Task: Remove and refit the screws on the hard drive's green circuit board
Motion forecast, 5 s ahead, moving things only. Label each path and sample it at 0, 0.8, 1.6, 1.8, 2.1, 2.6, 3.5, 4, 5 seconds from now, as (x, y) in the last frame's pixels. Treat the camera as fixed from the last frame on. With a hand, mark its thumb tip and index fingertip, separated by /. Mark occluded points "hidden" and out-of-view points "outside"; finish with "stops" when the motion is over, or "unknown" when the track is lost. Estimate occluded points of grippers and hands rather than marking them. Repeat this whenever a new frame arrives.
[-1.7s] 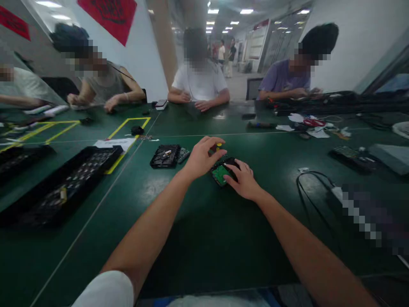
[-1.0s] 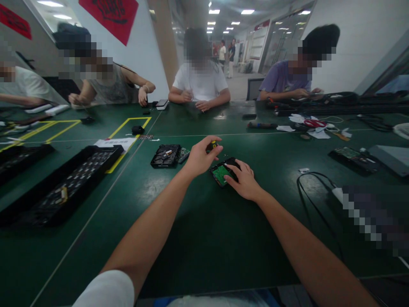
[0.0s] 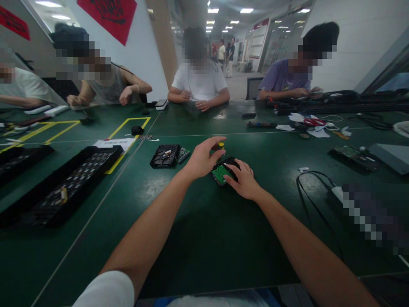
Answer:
left hand: (223, 150)/(227, 139) (220, 147)/(225, 138) (219, 146)/(225, 138) (222, 149)/(222, 142) (224, 150)/(218, 145) (219, 148)/(228, 137) (221, 147)/(228, 142) (220, 146)/(225, 140) (219, 148)/(225, 138)

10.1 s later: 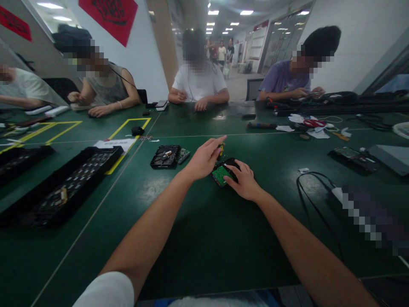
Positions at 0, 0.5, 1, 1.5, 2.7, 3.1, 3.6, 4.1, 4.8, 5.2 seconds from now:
left hand: (220, 148)/(229, 138) (220, 149)/(228, 138) (220, 149)/(228, 140) (225, 152)/(226, 146) (225, 149)/(229, 142) (224, 150)/(227, 142) (226, 151)/(228, 146) (223, 148)/(225, 143) (220, 149)/(226, 140) (218, 149)/(225, 137)

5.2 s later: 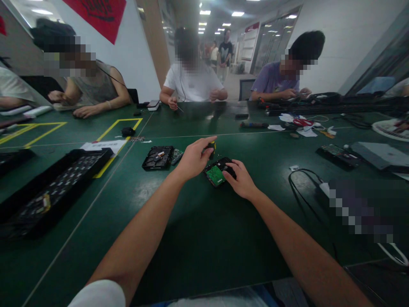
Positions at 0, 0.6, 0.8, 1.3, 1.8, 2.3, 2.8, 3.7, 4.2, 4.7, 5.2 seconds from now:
left hand: (211, 149)/(218, 137) (216, 151)/(217, 140) (215, 150)/(218, 138) (214, 148)/(220, 140) (213, 148)/(220, 139) (211, 147)/(219, 138) (213, 150)/(218, 137) (211, 149)/(220, 139) (212, 148)/(218, 138) (217, 151)/(217, 146) (213, 149)/(219, 141)

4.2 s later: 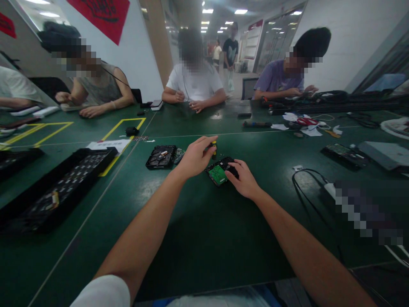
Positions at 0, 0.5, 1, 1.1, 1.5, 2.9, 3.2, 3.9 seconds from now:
yellow and black screwdriver: (213, 148) (212, 148) (213, 148) (211, 147) (208, 148) (208, 147) (203, 143) hidden
left hand: (214, 147)/(220, 138) (220, 150)/(220, 145) (216, 148)/(221, 141) (218, 149)/(218, 143) (218, 149)/(218, 142) (217, 149)/(219, 140) (212, 144)/(214, 137) (200, 145)/(206, 144)
right hand: (227, 171)/(227, 163) (227, 171)/(227, 164) (227, 172)/(227, 164) (227, 172)/(227, 164) (227, 172)/(227, 164) (227, 172)/(228, 164) (227, 172)/(227, 164) (233, 166)/(234, 161)

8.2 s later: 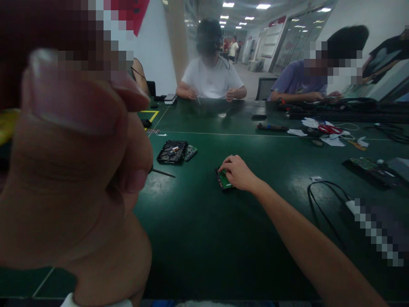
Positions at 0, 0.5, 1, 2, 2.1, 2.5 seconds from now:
hard drive with green circuit board: (227, 177) (227, 178) (232, 178) (241, 180) stops
right hand: (228, 171)/(218, 171) (230, 171)/(219, 172) (237, 171)/(233, 158) (254, 172)/(253, 162) (253, 173)/(252, 163) (256, 166)/(253, 160)

